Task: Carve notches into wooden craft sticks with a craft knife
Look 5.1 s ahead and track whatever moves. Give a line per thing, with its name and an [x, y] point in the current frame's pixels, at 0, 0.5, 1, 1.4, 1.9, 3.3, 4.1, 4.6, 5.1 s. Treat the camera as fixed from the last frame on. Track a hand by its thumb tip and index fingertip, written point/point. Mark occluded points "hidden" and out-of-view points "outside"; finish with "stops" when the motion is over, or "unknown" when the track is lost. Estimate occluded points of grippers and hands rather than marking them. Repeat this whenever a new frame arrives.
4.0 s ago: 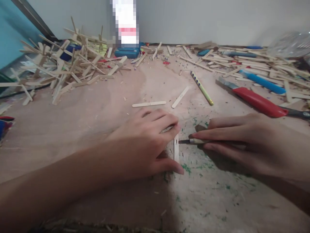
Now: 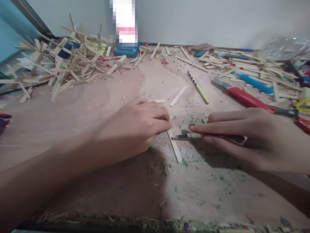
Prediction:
left hand: [159, 123]/[168, 132] [164, 133]/[158, 147] [162, 132]/[158, 146] [163, 132]/[156, 147] [165, 132]/[157, 147] [163, 133]/[157, 148] [162, 132]/[159, 144] stops
right hand: [202, 137]/[186, 138] [214, 143]/[198, 146] [212, 143]/[192, 142] [212, 145]/[195, 145] [199, 143]/[189, 141] [197, 144]/[198, 152] [200, 140]/[183, 139] [198, 142]/[184, 143] [197, 145]/[184, 144]

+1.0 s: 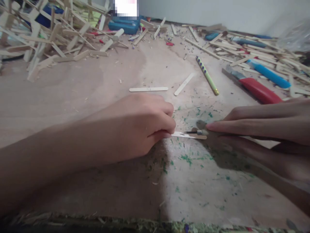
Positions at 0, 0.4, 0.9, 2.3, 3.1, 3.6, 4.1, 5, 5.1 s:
left hand: [164, 125]/[158, 141] [165, 125]/[156, 141] [168, 124]/[157, 141] [166, 126]/[158, 143] [164, 125]/[160, 138] [166, 124]/[160, 139] [164, 125]/[159, 139] [166, 126]/[165, 137] [166, 125]/[166, 137]
right hand: [223, 140]/[202, 138] [224, 142]/[203, 142] [210, 140]/[195, 136] [208, 141]/[205, 149] [210, 136]/[188, 134] [210, 139]/[190, 138] [208, 142]/[189, 139] [207, 137]/[188, 133] [207, 137]/[186, 133]

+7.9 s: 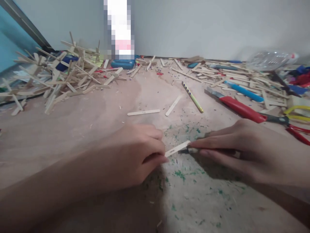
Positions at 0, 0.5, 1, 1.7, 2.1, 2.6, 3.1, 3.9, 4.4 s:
notched wooden craft stick: [173, 151] [178, 156] stops
left hand: [164, 152]/[155, 168] [167, 148]/[162, 161] [160, 148]/[158, 167] [157, 146]/[150, 168] [157, 147]/[151, 168] [158, 146]/[150, 168] [159, 146]/[151, 167] [156, 148]/[152, 165] [154, 149]/[153, 164]
right hand: [199, 152]/[192, 162] [200, 154]/[186, 156] [201, 158]/[182, 157] [201, 158]/[183, 157] [201, 160]/[184, 159] [197, 157]/[180, 158] [196, 162]/[180, 160] [199, 160]/[184, 157] [197, 161]/[182, 164]

